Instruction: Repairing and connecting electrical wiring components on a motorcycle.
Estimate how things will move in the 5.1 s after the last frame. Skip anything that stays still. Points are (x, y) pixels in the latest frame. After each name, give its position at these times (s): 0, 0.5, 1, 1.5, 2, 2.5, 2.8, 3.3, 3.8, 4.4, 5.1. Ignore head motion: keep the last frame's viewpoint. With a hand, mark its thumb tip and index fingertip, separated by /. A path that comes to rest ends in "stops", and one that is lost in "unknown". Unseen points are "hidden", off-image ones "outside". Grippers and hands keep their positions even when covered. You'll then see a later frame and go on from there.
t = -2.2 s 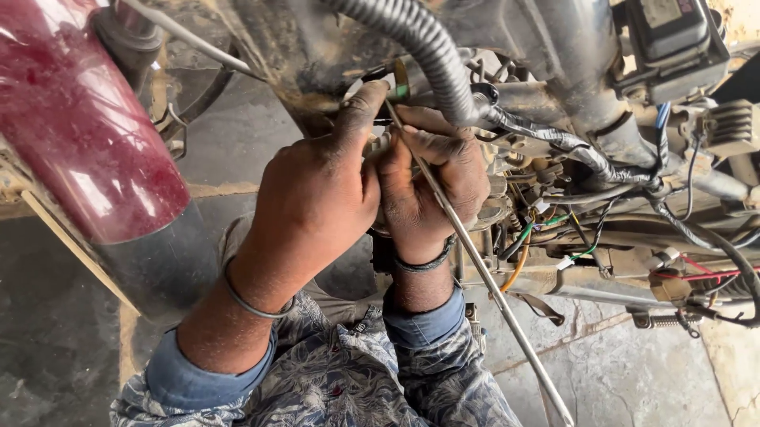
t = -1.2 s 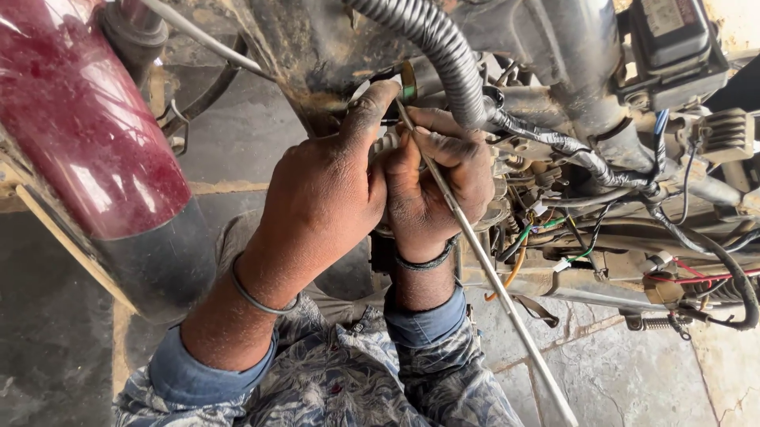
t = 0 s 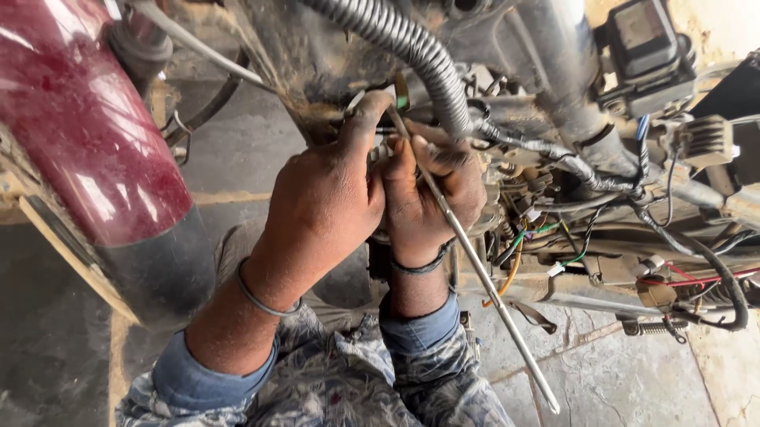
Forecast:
long metal screwdriver shaft: (474, 259) (470, 265) (464, 262) (462, 260) (461, 258) (456, 255) (456, 262) (460, 260) (466, 259) (453, 256) (448, 255)
left hand: (387, 159)/(380, 92) (385, 163)/(383, 91) (385, 165)/(382, 94) (383, 166)/(382, 95) (384, 167)/(386, 94) (381, 168)/(381, 96) (383, 167)/(385, 95) (382, 167)/(384, 95) (378, 175)/(385, 99) stops

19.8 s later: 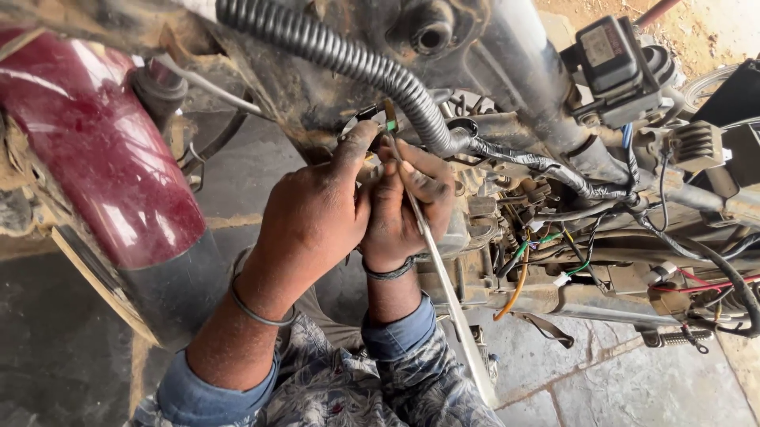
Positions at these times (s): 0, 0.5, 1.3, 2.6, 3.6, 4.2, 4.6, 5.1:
long metal screwdriver shaft: (442, 269) (436, 266) (432, 260) (430, 267) (438, 263) (465, 280) (503, 319) (488, 319)
green wire with connector: (391, 125) (391, 123) (391, 123) (390, 126) (390, 125) (375, 145) (364, 158) (354, 148)
left hand: (370, 181)/(371, 118) (366, 182)/(366, 118) (372, 181)/(368, 118) (369, 182)/(369, 119) (368, 179)/(370, 119) (358, 163)/(357, 154) (359, 145)/(364, 132) (344, 132)/(349, 118)
right hand: (394, 164)/(402, 165) (389, 164)/(400, 163) (391, 164)/(399, 168) (392, 166)/(398, 166) (391, 163)/(400, 167) (409, 193)/(417, 194) (450, 228)/(454, 230) (416, 219)/(428, 221)

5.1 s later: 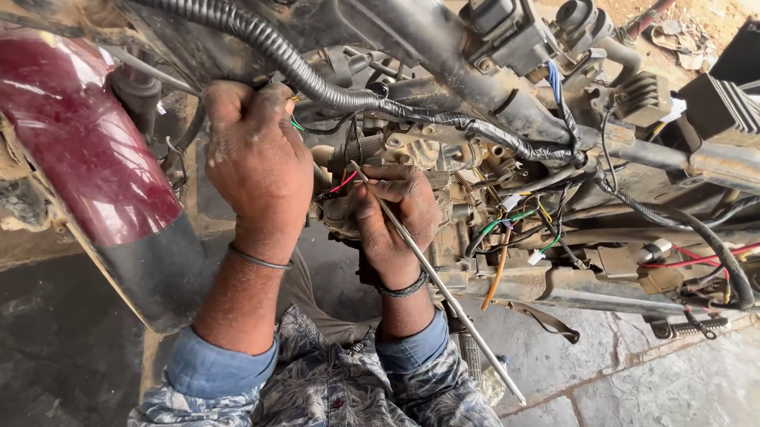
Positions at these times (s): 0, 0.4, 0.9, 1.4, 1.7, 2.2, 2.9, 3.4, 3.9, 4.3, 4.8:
long metal screwdriver shaft: (438, 283) (462, 276) (453, 277) (454, 276) (472, 268) (493, 279) (483, 268) (480, 271) (480, 283) (486, 283) (480, 289)
green wire with connector: (296, 123) (303, 124) (313, 125) (318, 127) (315, 127) (309, 128) (316, 119) (318, 120) (320, 125) (322, 128) hidden
left hand: (285, 109)/(285, 94) (292, 101)/(291, 94) (298, 101)/(297, 101) (315, 115)/(296, 105) (307, 105)/(292, 105) (278, 111)/(275, 122) (287, 107)/(298, 98) (293, 106)/(297, 109) (309, 102)/(305, 115) (310, 118)/(295, 107) (323, 126)/(302, 103)
right hand: (360, 187)/(373, 189) (384, 184)/(392, 188) (380, 186)/(390, 184) (386, 183)/(396, 183) (428, 180)/(435, 180) stops

